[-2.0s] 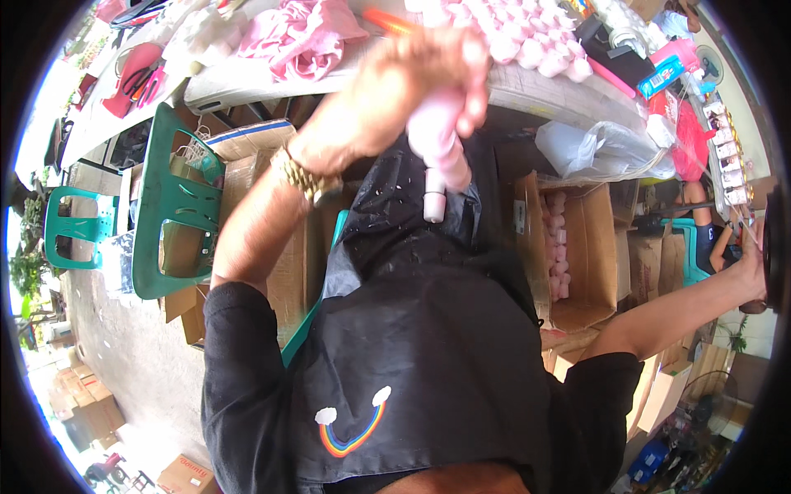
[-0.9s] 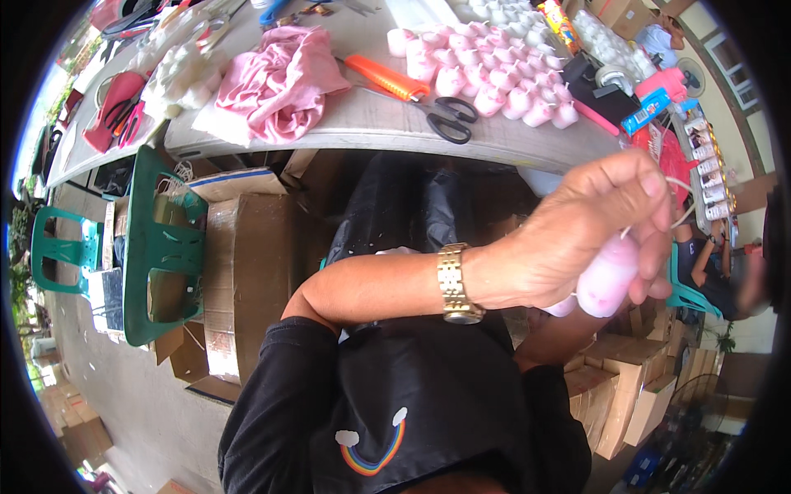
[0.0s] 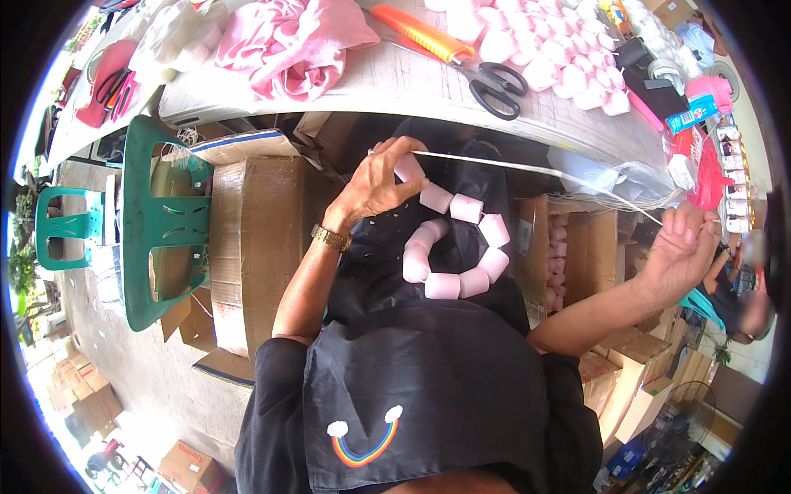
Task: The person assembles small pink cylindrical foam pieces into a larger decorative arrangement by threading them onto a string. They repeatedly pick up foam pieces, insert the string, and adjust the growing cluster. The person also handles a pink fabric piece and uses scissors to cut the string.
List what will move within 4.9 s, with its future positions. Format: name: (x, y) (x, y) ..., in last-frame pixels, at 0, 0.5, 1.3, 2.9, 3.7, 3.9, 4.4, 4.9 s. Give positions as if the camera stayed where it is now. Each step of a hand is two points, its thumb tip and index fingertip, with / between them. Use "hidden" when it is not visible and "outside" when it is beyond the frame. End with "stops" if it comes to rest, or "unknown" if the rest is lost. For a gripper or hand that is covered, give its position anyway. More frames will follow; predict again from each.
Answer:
string of pink cylindrical pieces: (489, 264) (497, 262) (487, 260) (491, 269) (462, 290) (468, 280) stops
single pink cylindrical piece: (408, 168) hidden hidden hidden (336, 90) (181, 32) outside (406, 57)
left hand: (419, 182)/(420, 154) (455, 190)/(471, 160) (460, 187)/(477, 146) (424, 217)/(435, 188) (347, 99)/(346, 61) (158, 22)/(186, 5) outside (425, 71)/(413, 34)
right hand: (709, 224)/(706, 212) (694, 216)/(692, 200) (625, 189)/(625, 174) (695, 245)/(694, 230) (441, 184)/(418, 157) (442, 178)/(429, 179) (425, 232)/(426, 231) (449, 122)/(452, 82)

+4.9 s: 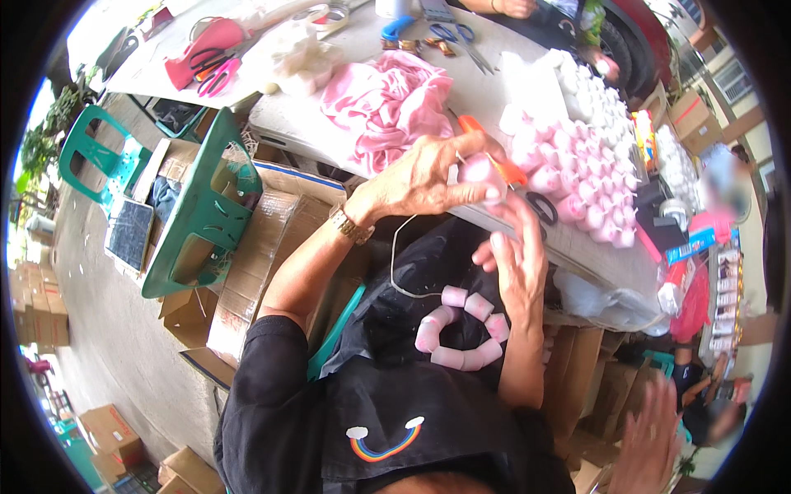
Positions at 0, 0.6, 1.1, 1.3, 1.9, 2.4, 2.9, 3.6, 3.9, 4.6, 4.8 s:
single pink cylindrical piece: (480, 175) (422, 118) (440, 113) stops
left hand: (493, 195)/(490, 158) (433, 120)/(437, 94) (441, 134)/(450, 104) (466, 252)/(470, 232) (466, 292)/(466, 287) (471, 269)/(487, 269) (484, 287)/(489, 279) (487, 273)/(483, 268) (481, 267)/(479, 266) (477, 267)/(483, 263) (477, 263)/(481, 258)
right hand: (493, 235)/(503, 202) (451, 283)/(441, 285) (478, 274)/(469, 271) (480, 276)/(471, 267) (475, 289)/(479, 278) (510, 269)/(502, 271) (504, 274)/(498, 287) (492, 275)/(502, 265) (493, 272)/(496, 260) (497, 268)/(497, 259) (499, 268)/(500, 261)

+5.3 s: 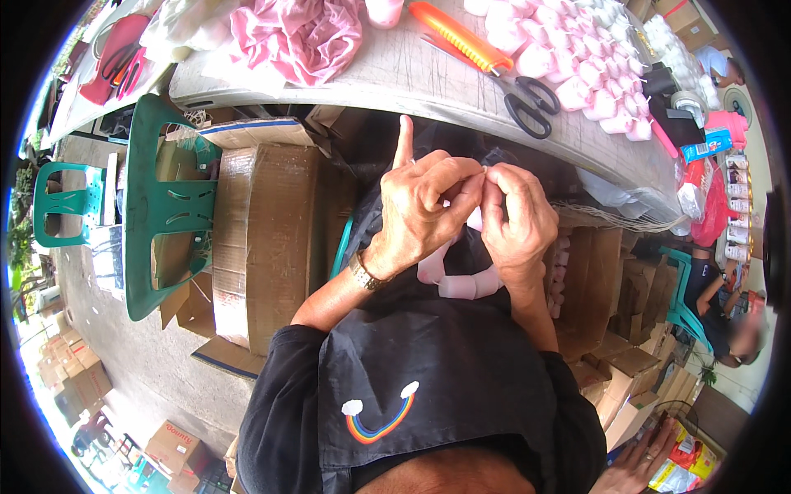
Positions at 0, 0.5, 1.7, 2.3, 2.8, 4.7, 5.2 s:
string of pink cylindrical pieces: (480, 284) (487, 282) (486, 284) (481, 289) (476, 293) outside hidden
crumpled pink cloth: (300, 33) (300, 33) (300, 33) (300, 33) (300, 33) (300, 33) outside
left hand: (471, 178)/(474, 171) (490, 194)/(493, 189) (460, 192)/(474, 172) (463, 216)/(469, 210) (459, 223)/(454, 219) (356, 38)/(316, 14) outside
right hand: (492, 175)/(495, 169) (510, 181)/(517, 175) (483, 195)/(495, 182) (507, 204)/(514, 198) (729, 204)/(739, 199) unknown

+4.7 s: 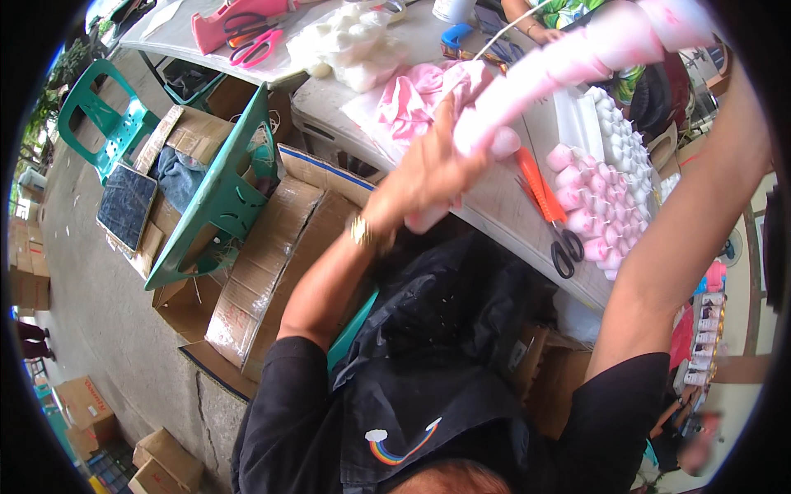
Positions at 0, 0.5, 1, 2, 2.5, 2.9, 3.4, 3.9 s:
string of pink cylindrical pieces: (544, 72) (607, 24) (609, 294) (497, 206) (490, 211) (494, 193) (496, 177) (516, 79)
crumpled pink cloth: (423, 99) (500, 95) (544, 401) (497, 358) stops
left hand: (482, 163)/(450, 117) (537, 58)/(524, 69) (560, 381)/(548, 391) (516, 287)/(516, 289) (496, 248)/(515, 237) (491, 239)/(507, 228) (502, 148)/(523, 161) outside/(513, 18)

